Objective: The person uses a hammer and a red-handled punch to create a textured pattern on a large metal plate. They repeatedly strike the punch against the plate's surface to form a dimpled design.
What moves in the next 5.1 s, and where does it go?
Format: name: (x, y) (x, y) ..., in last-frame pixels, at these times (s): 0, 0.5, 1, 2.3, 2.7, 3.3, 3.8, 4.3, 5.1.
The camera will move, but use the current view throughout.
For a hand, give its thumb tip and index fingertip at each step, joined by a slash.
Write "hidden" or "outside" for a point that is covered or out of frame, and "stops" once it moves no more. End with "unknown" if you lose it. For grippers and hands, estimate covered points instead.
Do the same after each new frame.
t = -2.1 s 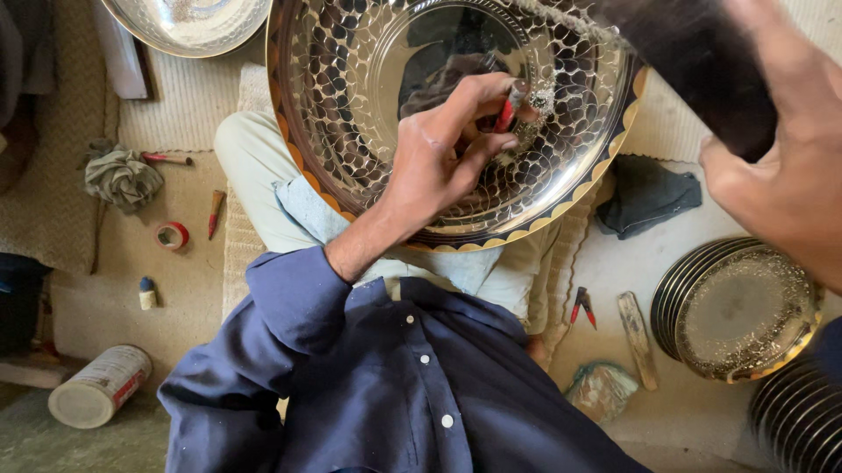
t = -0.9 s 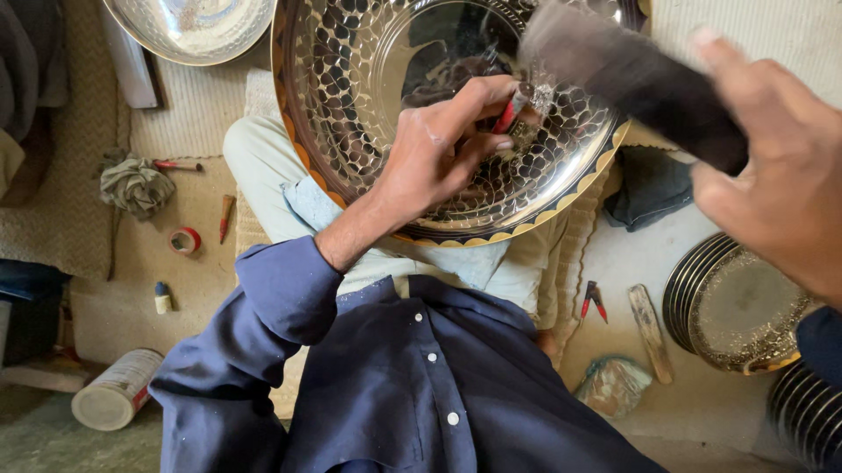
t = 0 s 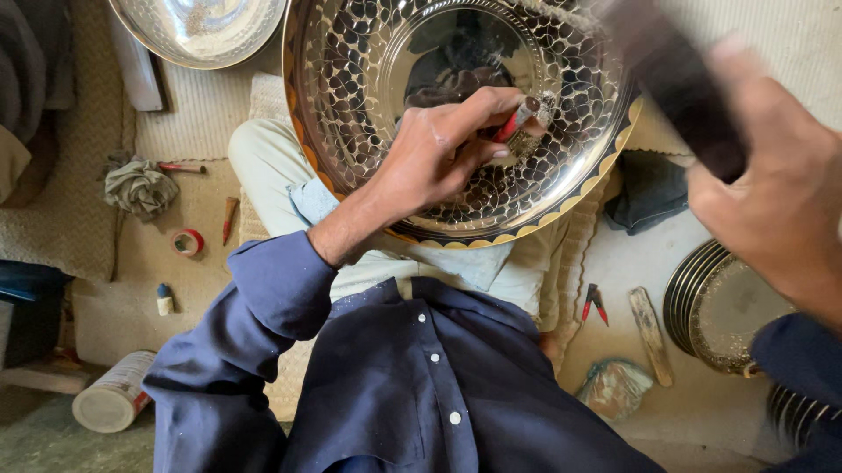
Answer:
dark wooden mallet stick: (674, 87) (620, 123) (695, 91) (636, 131) (649, 131) (686, 147) (611, 185) (689, 181) (627, 218)
red-handled metal punch: (514, 122) (508, 133) (511, 138) (502, 148) (497, 151) (497, 160) (498, 164) (503, 172) (506, 184)
left hand: (502, 148)/(518, 96) (492, 150)/(516, 106) (498, 159)/(517, 109) (483, 165)/(516, 119) (478, 171)/(513, 128) (487, 181)/(518, 135) (484, 179)/(523, 143) (465, 182)/(530, 151) (463, 190)/(532, 166)
right hand: (697, 155)/(715, 51) (706, 170)/(685, 82) (675, 178)/(701, 80) (673, 192)/(674, 112) (662, 193)/(688, 113) (640, 214)/(709, 138) (658, 224)/(662, 151) (619, 241)/(684, 165) (620, 262)/(674, 207)

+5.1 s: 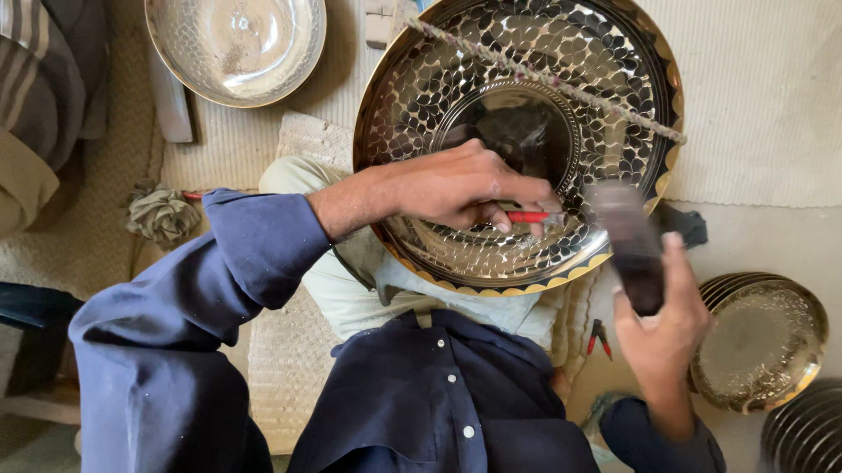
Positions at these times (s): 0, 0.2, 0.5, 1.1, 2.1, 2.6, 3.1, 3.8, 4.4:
dark wooden mallet stick: (631, 247) (629, 250) (687, 249) (619, 266) (574, 262) (614, 269) (627, 270) (574, 261) (614, 273)
left hand: (492, 220)/(556, 203) (483, 219)/(559, 202) (484, 221)/(562, 204) (479, 220)/(557, 210) (501, 222)/(554, 217) (505, 225)/(560, 218) (503, 228)/(557, 219) (495, 223)/(547, 217) (482, 213)/(554, 217)
right hand: (624, 286)/(673, 239) (629, 282)/(669, 237) (619, 286)/(676, 244) (604, 300)/(650, 252) (606, 303)/(623, 261) (599, 306)/(650, 262) (606, 295)/(663, 261) (605, 306)/(622, 255) (602, 297)/(647, 263)

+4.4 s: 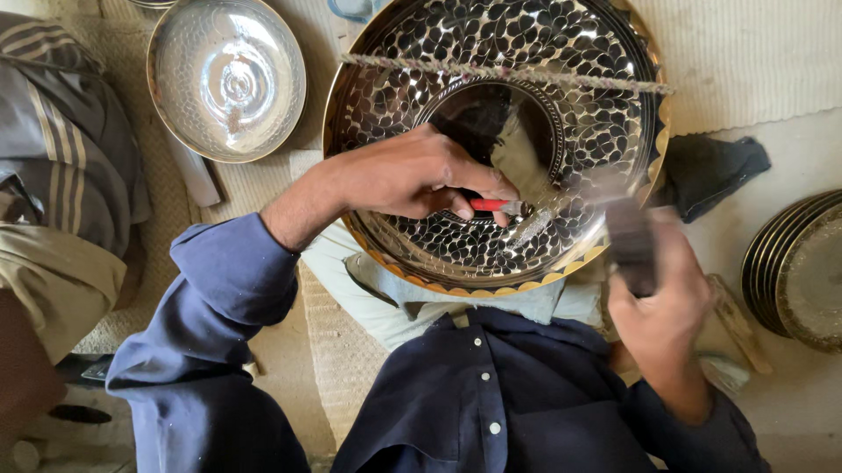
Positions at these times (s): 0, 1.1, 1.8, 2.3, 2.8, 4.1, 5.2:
dark wooden mallet stick: (626, 236) (604, 232) (589, 229) (646, 240) (656, 262) (580, 318) (623, 286)
red-handled metal punch: (496, 205) (491, 202) (490, 202) (490, 208) (251, 42) (314, 171) (446, 191)
large patterned metal plate: (495, 134) (495, 134) (495, 134) (495, 134) (495, 134) (459, 138) (453, 142)
left hand: (454, 210)/(520, 198) (463, 213)/(516, 197) (454, 211)/(516, 192) (460, 212)/(518, 200) (266, 86)/(252, 49) (324, 173)/(306, 196) (462, 209)/(451, 176)
right hand: (622, 264)/(657, 219) (629, 265)/(645, 220) (635, 264)/(641, 212) (623, 272)/(678, 211) (638, 257)/(646, 239) (636, 111)/(645, 23) (641, 299)/(629, 262)

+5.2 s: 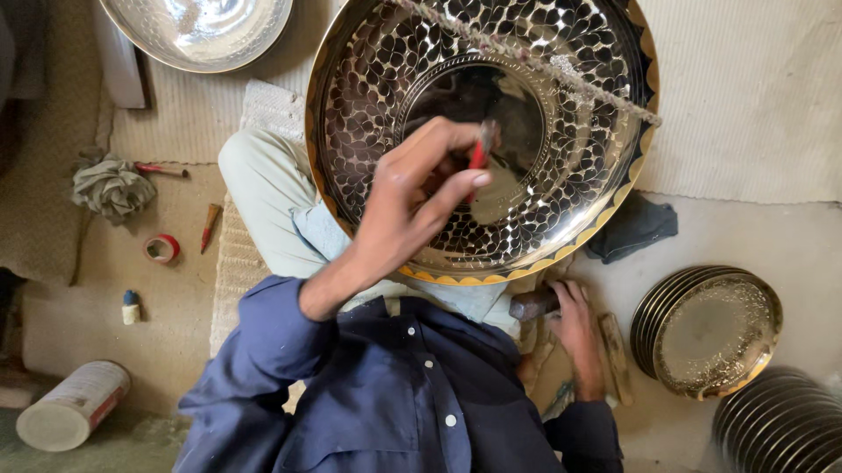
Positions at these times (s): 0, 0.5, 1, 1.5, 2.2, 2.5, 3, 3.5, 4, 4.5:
dark wooden mallet stick: (539, 304) (713, 227) (750, 233) (729, 147) (621, 131) (625, 135) (675, 110) (593, 150) (628, 130) (641, 124)
red-handled metal punch: (479, 152) (516, 152) (514, 160) (514, 156) (510, 156) (513, 161) stops
left hand: (486, 175)/(492, 139) (520, 180)/(514, 131) (510, 182)/(516, 131) (504, 173)/(514, 128) (503, 173)/(509, 125) (500, 177)/(515, 129) (498, 179)/(513, 132) (497, 180)/(516, 134) (494, 185)/(518, 137) (487, 185)/(511, 147)
right hand: (554, 317)/(553, 282) (667, 275)/(697, 247) (680, 244)/(712, 242) (701, 214)/(716, 175) (707, 190)/(682, 103) (693, 188)/(678, 101) (680, 176)/(687, 113) (673, 193)/(668, 101) (656, 189)/(674, 92) (665, 195)/(654, 111)

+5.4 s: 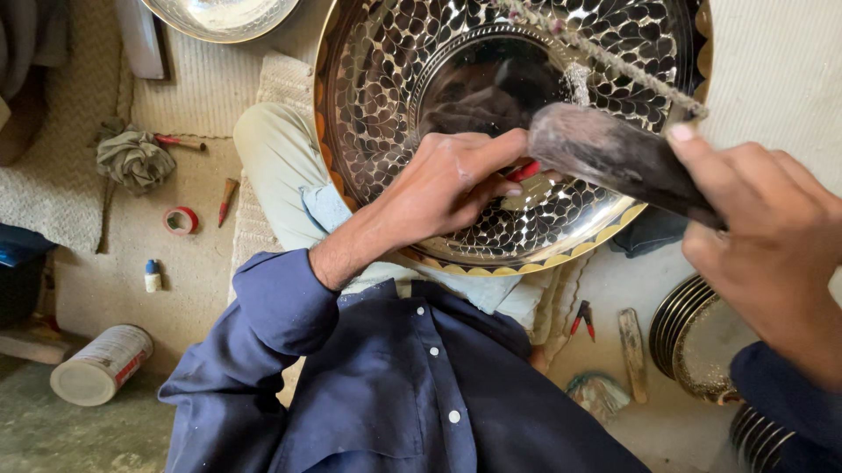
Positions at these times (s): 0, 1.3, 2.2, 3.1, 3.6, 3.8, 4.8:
dark wooden mallet stick: (625, 160) (636, 171) (704, 170) (710, 174) (639, 204) (618, 201) (707, 210)
red-handled metal punch: (525, 171) (524, 171) (519, 175) (517, 179) (519, 184) (517, 185) (526, 189)
left hand: (501, 187)/(543, 141) (489, 186)/(533, 148) (487, 184)/(538, 149) (488, 191)/(537, 160) (493, 200)/(541, 167) (486, 199)/(546, 168) (494, 202)/(539, 175)
right hand: (696, 194)/(714, 117) (682, 216)/(723, 145) (669, 220)/(724, 145) (661, 233)/(698, 185) (647, 241)/(697, 191) (653, 237)/(697, 182) (640, 259)/(689, 218)

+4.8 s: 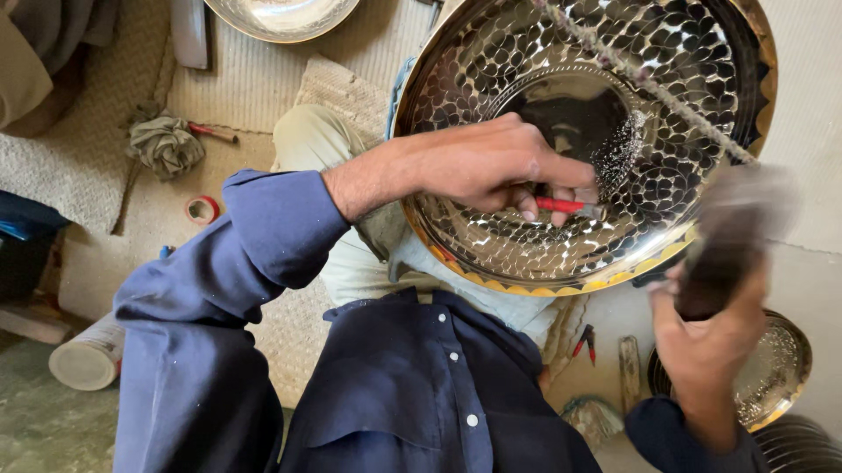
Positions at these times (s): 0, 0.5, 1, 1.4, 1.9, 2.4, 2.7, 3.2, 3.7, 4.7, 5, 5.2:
dark wooden mallet stick: (730, 243) (657, 247) (709, 261) (655, 255) (588, 323) (585, 316) stops
red-handled metal punch: (566, 206) (568, 207) (567, 210) (566, 210) (439, 279) (555, 351) (591, 334) (618, 322) (593, 308) stops
red punch with dark steel end: (581, 342) (581, 342) (581, 342) (581, 342) (581, 342) (581, 342) (581, 342) (581, 342) (581, 342) (498, 330) (505, 336) (502, 339)
red punch with dark steel end: (591, 347) (591, 347) (591, 347) (591, 347) (591, 347) (591, 347) (591, 347) (591, 347) (615, 344) (614, 331) (492, 329) (483, 322)
left hand: (535, 216)/(586, 195) (541, 218)/(583, 200) (539, 221)/(591, 206) (533, 207)/(590, 205) (444, 290)/(458, 269) (510, 355)/(544, 347) (524, 364)/(538, 347) (501, 348)/(512, 335) (497, 343)/(513, 331) (501, 323)/(516, 313) (504, 312)/(523, 307) (505, 330)/(521, 318)
right hand: (658, 283)/(712, 249) (661, 290)/(713, 251) (654, 294)/(719, 264) (671, 290)/(729, 254) (596, 281)/(653, 262) (563, 358)/(564, 326) (630, 345)/(617, 342) (607, 318)/(622, 299) (587, 332)/(597, 327) (661, 329)/(658, 318) (570, 302)/(577, 285) (546, 304)/(558, 287)

